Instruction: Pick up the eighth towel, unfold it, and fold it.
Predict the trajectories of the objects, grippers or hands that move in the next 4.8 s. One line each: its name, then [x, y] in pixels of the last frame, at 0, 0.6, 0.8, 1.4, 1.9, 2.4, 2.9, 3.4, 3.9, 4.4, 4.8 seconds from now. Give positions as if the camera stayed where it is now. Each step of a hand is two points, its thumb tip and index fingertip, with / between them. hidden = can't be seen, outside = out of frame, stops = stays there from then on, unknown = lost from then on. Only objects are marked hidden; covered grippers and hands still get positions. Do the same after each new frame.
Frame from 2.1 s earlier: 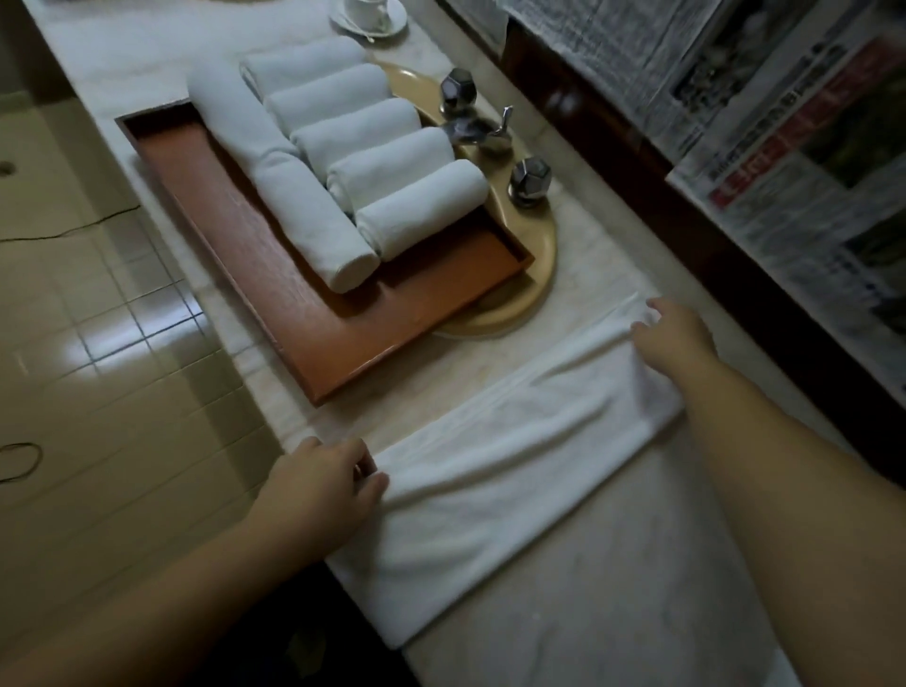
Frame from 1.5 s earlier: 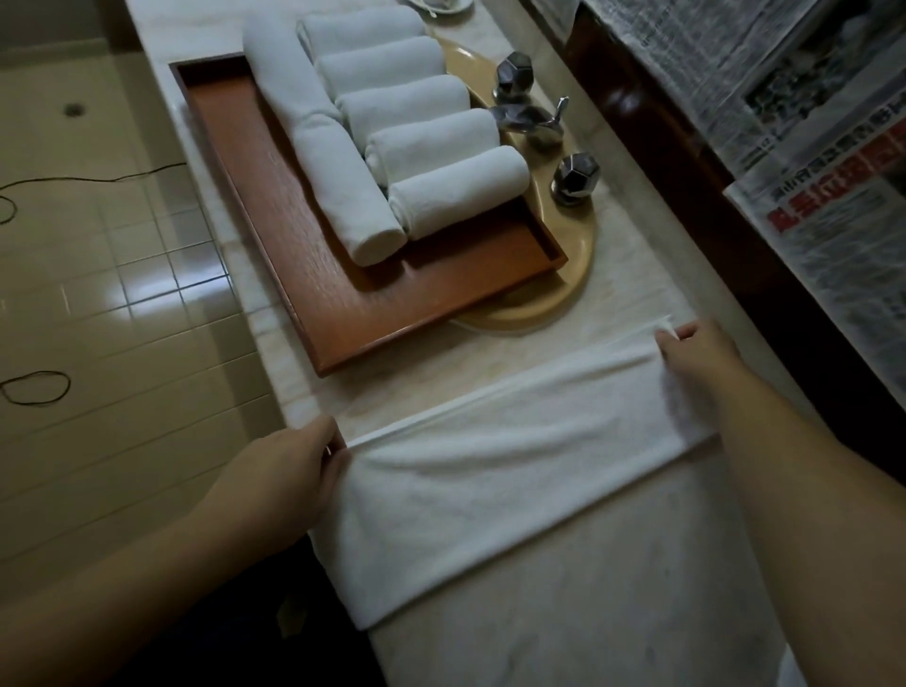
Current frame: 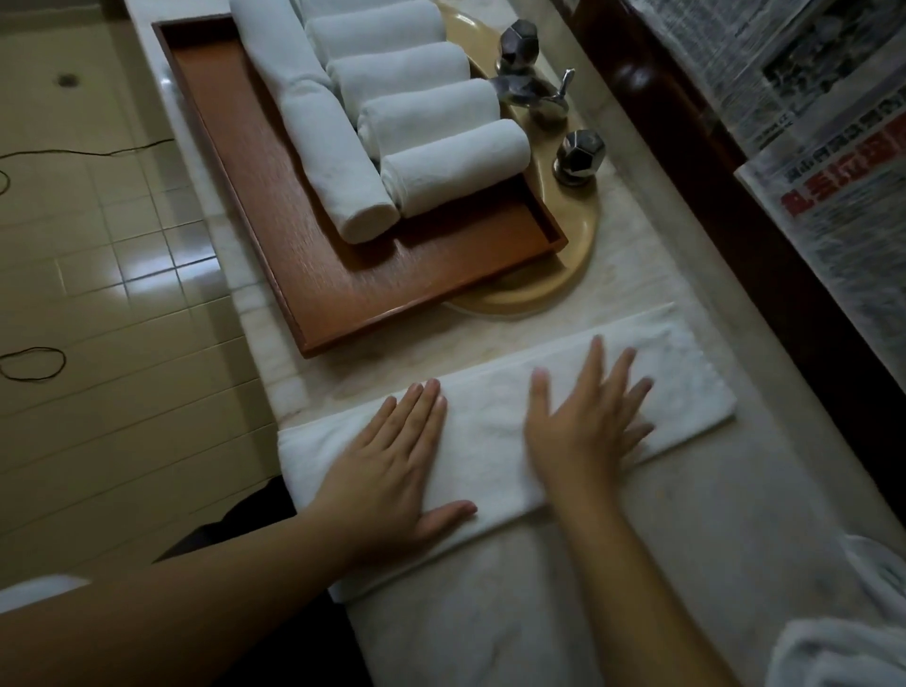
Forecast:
white hand towel: [503, 439] [508, 433] [510, 433] [506, 434] [483, 447] [517, 427] [510, 423] [524, 416] [543, 387] [537, 423] [536, 422]
left hand: [474, 502]/[441, 396] [480, 520]/[443, 393] [482, 519]/[447, 393] [483, 519]/[448, 392] [487, 520]/[450, 393] [484, 517]/[461, 392] [487, 513]/[458, 390] [492, 499]/[472, 382] [404, 430]/[386, 381] [362, 437]/[356, 425] [362, 426]/[349, 426]
right hand: [541, 371]/[599, 342] [607, 320]/[662, 318] [626, 308]/[678, 312] [604, 363]/[660, 365] [516, 363]/[575, 339] [584, 326]/[644, 316] [590, 320]/[651, 314] [551, 337]/[617, 319] [533, 398]/[567, 381] [377, 577]/[407, 559] [384, 578]/[394, 568]

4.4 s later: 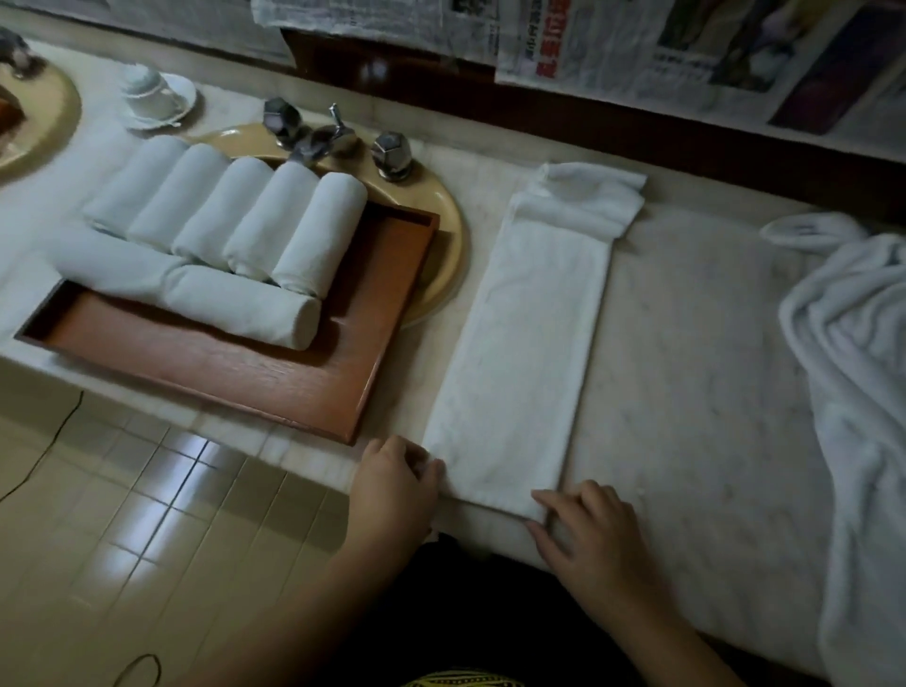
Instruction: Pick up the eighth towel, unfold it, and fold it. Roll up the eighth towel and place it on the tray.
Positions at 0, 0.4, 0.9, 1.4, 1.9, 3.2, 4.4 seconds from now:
white hand towel: [531, 340] [530, 340] [536, 345] [523, 364] [522, 363] [530, 349] [530, 340]
left hand: [438, 456]/[426, 453] [430, 451]/[423, 458] [460, 507]/[470, 449] [421, 538]/[446, 496] [427, 528]/[435, 511] [435, 462]/[443, 448] [455, 473]/[468, 454]
right hand: [531, 526]/[538, 498] [536, 521]/[536, 511] [531, 543]/[527, 486] [535, 575]/[525, 534] [535, 545]/[533, 531] [550, 505]/[540, 489] [523, 489]/[519, 477]

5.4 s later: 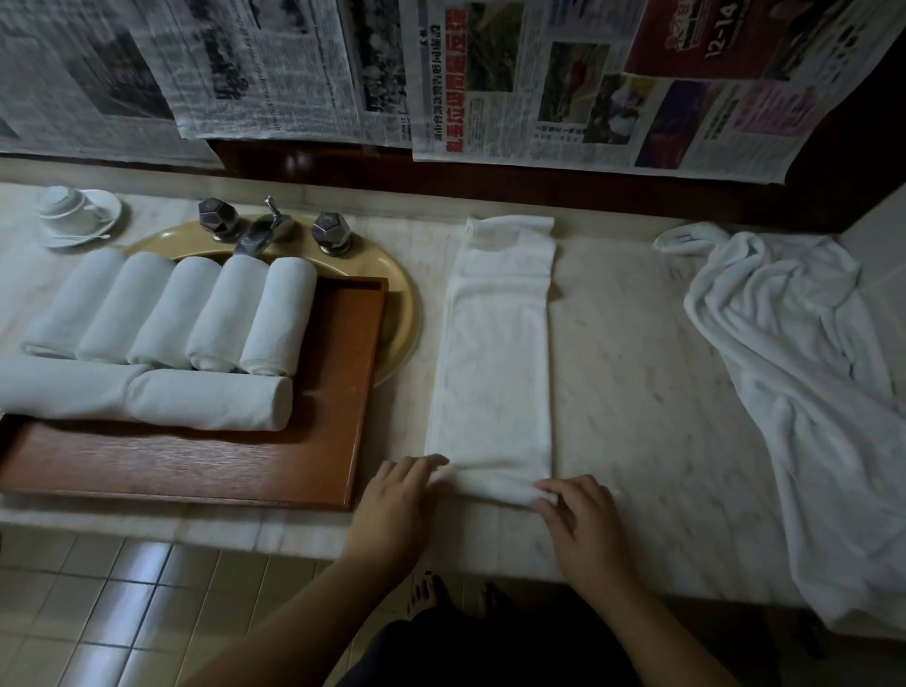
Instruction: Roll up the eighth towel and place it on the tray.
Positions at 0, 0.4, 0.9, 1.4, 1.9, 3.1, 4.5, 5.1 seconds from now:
white hand towel: [494, 368] [497, 365] [496, 364] [496, 383] [497, 389] [497, 369] [497, 351] [497, 349]
left hand: [437, 484]/[445, 463] [443, 461]/[452, 439] [450, 488]/[461, 467] [455, 494]/[452, 492] [463, 517]/[453, 500] [455, 494]/[463, 464] [440, 442]/[444, 422] [440, 429]/[452, 410]
right hand: [538, 499]/[536, 490] [539, 472]/[542, 462] [528, 496]/[515, 475] [539, 512]/[535, 506] [544, 536]/[545, 507] [537, 494]/[529, 465] [534, 437]/[518, 425] [532, 422]/[534, 424]

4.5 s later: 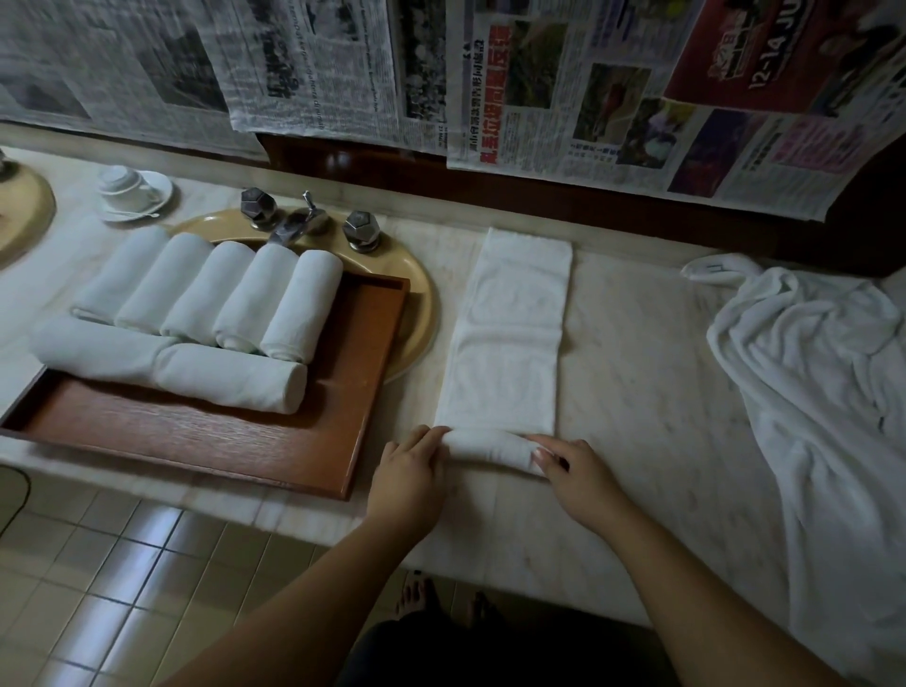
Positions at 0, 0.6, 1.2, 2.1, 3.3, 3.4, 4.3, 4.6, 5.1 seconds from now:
left hand: [440, 444]/[447, 425] [442, 431]/[456, 414] [452, 411]/[455, 398] [459, 427]/[461, 404] [452, 416]/[464, 383] [457, 414]/[468, 383] [488, 387]/[456, 372] [486, 407]/[478, 395] [476, 399]/[464, 397]
right hand: [535, 451]/[520, 437] [534, 436]/[537, 438] [538, 429]/[531, 417] [539, 440]/[533, 410] [530, 438]/[534, 411] [532, 439]/[536, 409] [562, 410]/[563, 402] [555, 435]/[562, 409] [562, 418]/[559, 405]

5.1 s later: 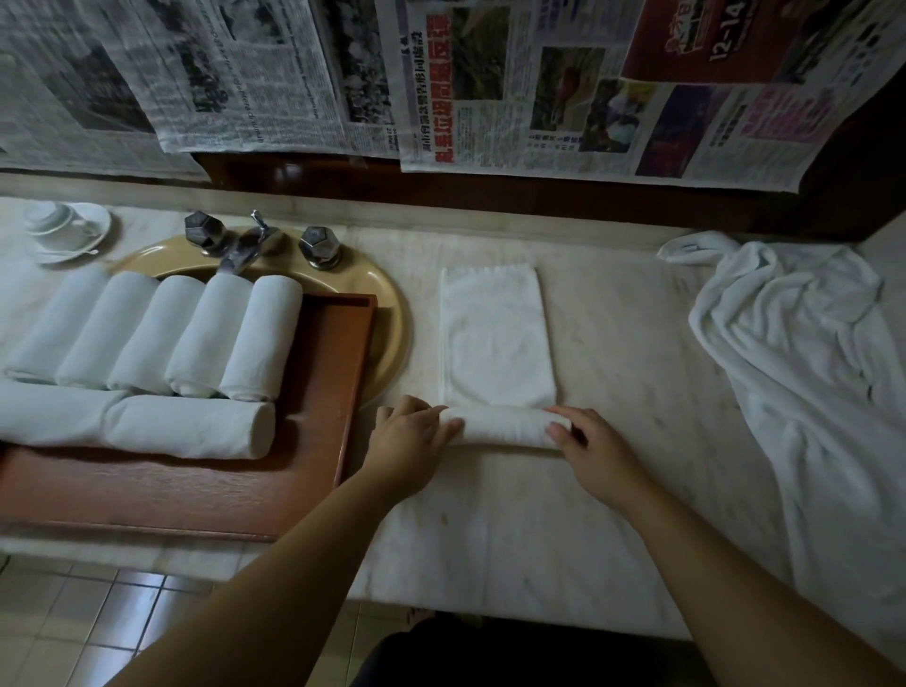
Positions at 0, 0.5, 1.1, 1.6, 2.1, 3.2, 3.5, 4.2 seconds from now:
white hand towel: [498, 382] [501, 383] [499, 419] [497, 410] [496, 417] [495, 401] [500, 413] [493, 443]
left hand: [457, 418]/[446, 415] [462, 419]/[462, 413] [467, 465]/[458, 443] [461, 431]/[459, 426] [473, 479]/[467, 436] [465, 409]/[456, 409] [467, 449]/[457, 421] [453, 460]/[448, 442]
right hand: [549, 426]/[544, 412] [543, 435]/[546, 417] [545, 467]/[544, 443] [539, 435]/[552, 409] [531, 480]/[526, 435] [533, 422]/[538, 420] [537, 472]/[544, 430] [541, 466]/[535, 446]

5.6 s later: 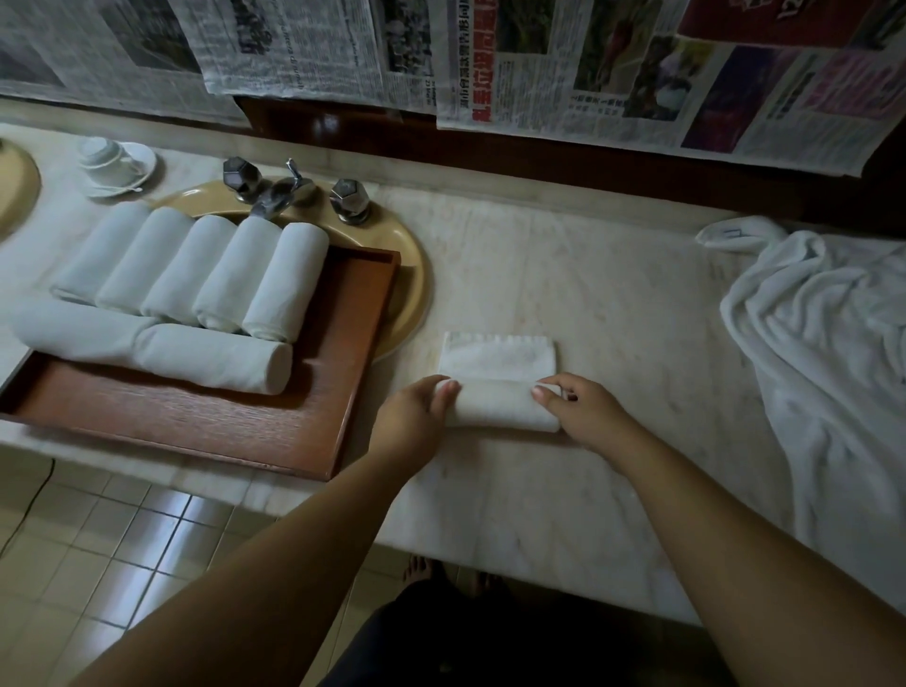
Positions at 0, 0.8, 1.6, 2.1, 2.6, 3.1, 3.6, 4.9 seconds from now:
white hand towel: [498, 392] [495, 423] [492, 397] [487, 391] [484, 370] [477, 413] [419, 446] [58, 390]
left hand: [450, 378]/[453, 382] [450, 456]/[443, 406] [448, 389]/[446, 375] [457, 407]/[454, 370] [460, 358]/[450, 345] [441, 377]/[400, 411] [379, 394]/[350, 388] outside
right hand: [535, 389]/[537, 387] [535, 460]/[540, 416] [541, 391]/[529, 378] [498, 444]/[528, 376] [499, 395]/[515, 354] [504, 440]/[504, 401] [464, 495]/[439, 416] [65, 364]/[159, 368]

